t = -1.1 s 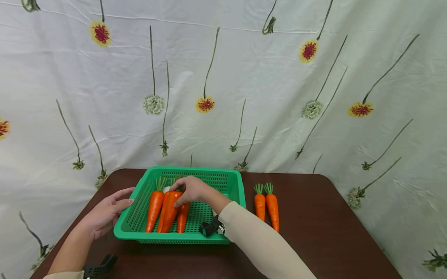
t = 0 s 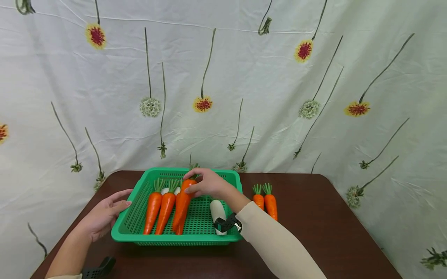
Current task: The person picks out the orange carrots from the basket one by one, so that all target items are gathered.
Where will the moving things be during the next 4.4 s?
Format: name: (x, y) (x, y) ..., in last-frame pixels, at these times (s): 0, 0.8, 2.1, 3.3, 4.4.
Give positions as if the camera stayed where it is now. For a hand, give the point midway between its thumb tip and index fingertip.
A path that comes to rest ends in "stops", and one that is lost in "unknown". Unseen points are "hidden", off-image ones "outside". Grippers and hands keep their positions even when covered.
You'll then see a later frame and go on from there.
orange carrot with green top: (183, 203) (208, 193) (239, 190) (266, 194) (282, 208)
right hand: (176, 186) (201, 174) (234, 170) (259, 176) (271, 192)

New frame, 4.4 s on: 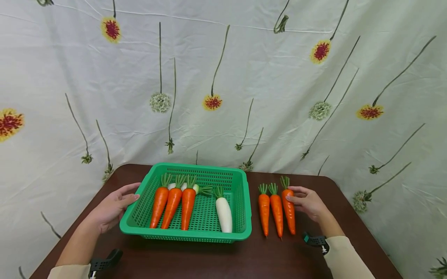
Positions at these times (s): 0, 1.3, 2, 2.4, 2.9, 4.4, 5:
right hand: (277, 192) (277, 197) (278, 197) (278, 194) (268, 183) (204, 189) (190, 189)

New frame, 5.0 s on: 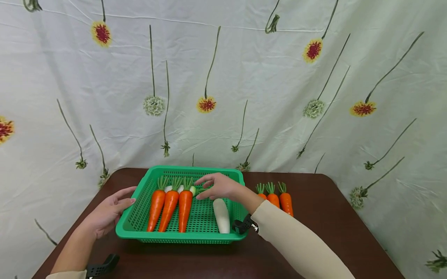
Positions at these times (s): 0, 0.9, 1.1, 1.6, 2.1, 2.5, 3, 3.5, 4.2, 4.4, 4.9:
orange carrot with green top: (184, 209) (184, 209) (184, 209) (184, 210) (185, 209) (188, 206) (188, 205) (189, 203) (199, 199) (204, 197) (225, 192)
right hand: (187, 192) (175, 193) (174, 195) (172, 198) (173, 197) (176, 193) (176, 190) (178, 185) (188, 181) (193, 178) (215, 173)

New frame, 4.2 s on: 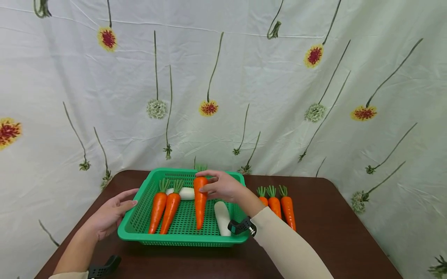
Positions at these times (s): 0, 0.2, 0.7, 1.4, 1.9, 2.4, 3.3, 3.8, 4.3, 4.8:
orange carrot with green top: (200, 201) (205, 199) (226, 195) (250, 194) (262, 198) (270, 197) (286, 199) (295, 200) (300, 204) (300, 208)
right hand: (190, 183) (195, 180) (217, 175) (242, 176) (253, 178) (260, 180) (275, 181) (283, 184) (288, 188) (287, 194)

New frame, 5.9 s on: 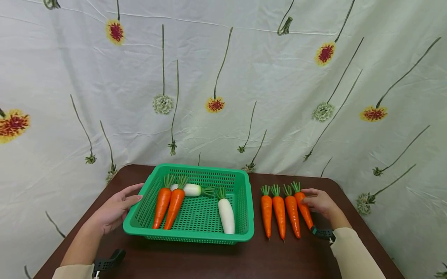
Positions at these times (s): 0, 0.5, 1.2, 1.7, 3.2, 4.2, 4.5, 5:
right hand: (291, 196) (292, 197) (294, 190) (288, 180) (229, 191) (201, 188) (197, 182) (189, 180)

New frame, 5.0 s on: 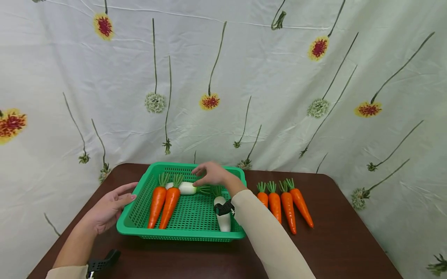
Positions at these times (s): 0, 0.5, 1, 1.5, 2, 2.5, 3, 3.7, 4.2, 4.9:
orange carrot with green top: (170, 205) (170, 205) (170, 205) (170, 205) (173, 203) (178, 201) (189, 193) (206, 186) (225, 182) (259, 181)
right hand: (184, 180) (172, 186) (163, 191) (162, 192) (164, 189) (169, 185) (180, 176) (196, 167) (215, 164) (250, 163)

